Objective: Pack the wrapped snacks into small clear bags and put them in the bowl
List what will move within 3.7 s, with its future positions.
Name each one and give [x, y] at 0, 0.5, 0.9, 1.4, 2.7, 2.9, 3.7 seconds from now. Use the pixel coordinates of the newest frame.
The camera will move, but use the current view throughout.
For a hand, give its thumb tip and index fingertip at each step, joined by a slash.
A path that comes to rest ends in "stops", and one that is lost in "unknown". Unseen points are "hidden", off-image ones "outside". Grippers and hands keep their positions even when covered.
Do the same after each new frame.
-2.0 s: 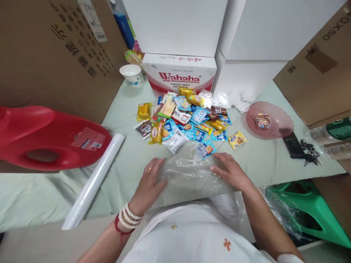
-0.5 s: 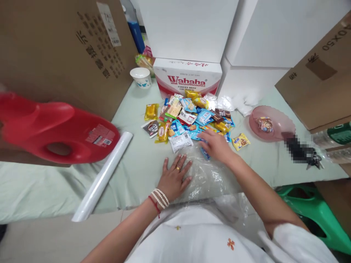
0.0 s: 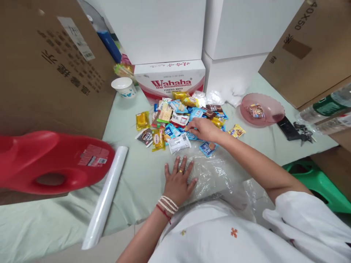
clear plastic wrap sheet: [208, 175] [209, 175] [204, 176] [200, 172] [194, 160] [193, 163] [211, 160]
white snack packet: [179, 144] [185, 139] [203, 150] [201, 162] [199, 163] [196, 162] [207, 160]
left hand: [194, 178]/[193, 162] [194, 177]/[193, 162] [190, 170]/[187, 154] [180, 205]/[189, 190] [176, 158]/[174, 154] [173, 161]/[173, 160] [201, 168]/[204, 157]
right hand: [188, 131]/[185, 130] [188, 144]/[187, 131] [205, 158]/[202, 143] [224, 189]/[216, 179] [196, 152]/[192, 155] [205, 170]/[197, 173] [222, 160]/[221, 152]

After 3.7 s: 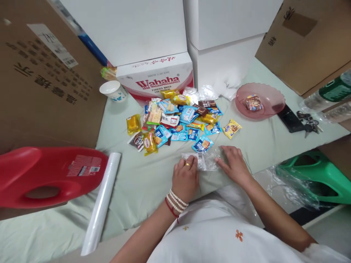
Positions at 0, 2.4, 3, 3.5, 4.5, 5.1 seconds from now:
white snack packet: [201, 161] hidden [251, 107] stops
clear plastic wrap sheet: hidden [212, 83] [199, 150] [203, 160] [191, 160] [193, 153]
left hand: [194, 170]/[198, 158] [155, 197]/[158, 190] [200, 152]/[199, 155] [188, 156]/[190, 157] [186, 156]/[183, 163] [185, 161]/[187, 165]
right hand: [216, 160]/[216, 152] [215, 85]/[222, 86] [201, 150]/[206, 153] [218, 155]/[221, 158] [201, 164]/[204, 166] [205, 156]/[205, 157]

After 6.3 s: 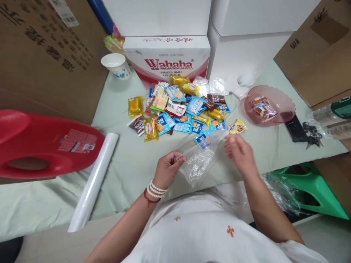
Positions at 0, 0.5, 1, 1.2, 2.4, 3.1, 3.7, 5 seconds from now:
clear plastic wrap sheet: [200, 159] [197, 162] [200, 161] [197, 166] [198, 160] [201, 158] [205, 166] [185, 153]
left hand: [188, 157]/[183, 160] [183, 162]/[180, 155] [191, 164]/[186, 157] [188, 165]/[186, 160] [189, 160]/[186, 166] [193, 160]/[191, 163] [181, 164]/[178, 155] [183, 160]/[182, 163]
right hand: [227, 138]/[225, 137] [211, 148]/[211, 139] [186, 164]/[189, 166] [186, 162]/[188, 165] [188, 171]/[189, 168] [195, 164]/[198, 168] [227, 172]/[228, 169] [193, 154]/[196, 156]

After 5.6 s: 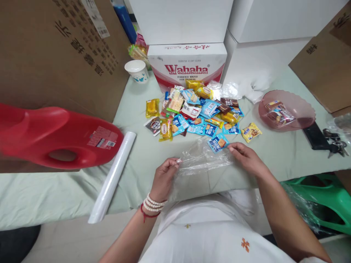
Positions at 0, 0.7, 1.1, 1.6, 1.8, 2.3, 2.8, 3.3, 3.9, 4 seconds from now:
clear plastic wrap sheet: [202, 159] [202, 162] [200, 164] [205, 163] [206, 161] [204, 165] [196, 174] [196, 172] [195, 152] [194, 152]
light blue snack packet: [210, 109] [210, 109] [210, 109] [210, 109] [210, 109] [220, 108] [198, 157] stops
left hand: [180, 164]/[177, 167] [183, 152]/[183, 160] [174, 156]/[172, 152] [183, 154]/[182, 161] [183, 158]/[188, 151] [186, 172]/[186, 149] [178, 172]/[180, 151] [178, 191]/[182, 176] [163, 154]/[156, 148] [164, 153]/[155, 145]
right hand: [229, 148]/[228, 150] [217, 142]/[220, 145] [219, 135]/[220, 138] [226, 136]/[227, 141] [230, 120]/[229, 120] [222, 115]/[219, 102] [203, 165]/[197, 148] [227, 173]/[221, 174] [207, 132]/[206, 128] [201, 134]/[200, 126]

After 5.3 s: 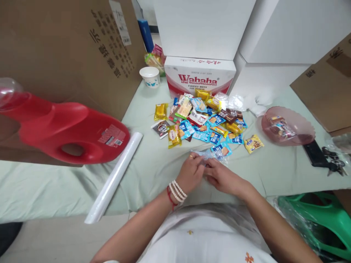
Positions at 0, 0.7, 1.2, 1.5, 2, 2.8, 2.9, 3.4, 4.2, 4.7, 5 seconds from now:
clear plastic wrap sheet: [206, 157] [193, 154] [197, 155] [297, 117] [283, 125] stops
light blue snack packet: [206, 159] [193, 154] [197, 155] [298, 118] [283, 125] stops
clear plastic wrap sheet: [222, 100] [222, 100] [222, 100] [222, 100] [222, 100] [221, 97] [226, 89] [217, 144] [210, 143] [208, 145] [202, 147]
left hand: [201, 165]/[207, 161] [198, 172]/[204, 162] [162, 185]/[167, 178] [165, 186]/[168, 182] [165, 186]/[168, 182] [161, 189]/[166, 186] [156, 189]/[162, 188] [196, 142]/[201, 143] [201, 148]/[196, 149] [199, 150]/[194, 150] [196, 149]/[191, 149]
right hand: [206, 175]/[199, 176] [199, 149]/[197, 152] [196, 163]/[194, 158] [292, 125]/[295, 118] [289, 118]/[293, 119] [230, 93]/[228, 95] [236, 88]/[234, 89] [229, 142]/[231, 145] [223, 143]/[225, 145] [227, 145]/[228, 142] [217, 147]/[218, 147]

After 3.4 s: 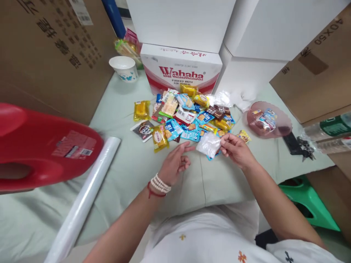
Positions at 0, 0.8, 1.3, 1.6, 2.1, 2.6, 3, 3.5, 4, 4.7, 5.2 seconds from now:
clear plastic wrap sheet: [209, 145] [199, 143] [197, 145] [191, 148] [190, 150] [199, 144] [186, 145] [180, 146] [179, 145] [203, 155] [188, 160]
left hand: [185, 144]/[191, 144] [192, 150]/[186, 151] [190, 152]/[184, 153] [186, 151]/[180, 152] [183, 154]/[180, 151] [181, 149]/[175, 148] [189, 154]/[179, 153] [179, 141]/[180, 145] [177, 139]/[178, 147] [186, 148]/[183, 155] [160, 170]/[155, 160]
right hand: [220, 141]/[222, 144] [215, 142]/[216, 144] [219, 144]/[218, 140] [208, 146]/[208, 146] [194, 156]/[196, 145] [243, 141]/[245, 140] [189, 142]/[186, 138] [187, 139]/[183, 141] [192, 141]/[186, 142] [219, 157]/[216, 161] [202, 152]/[198, 154]

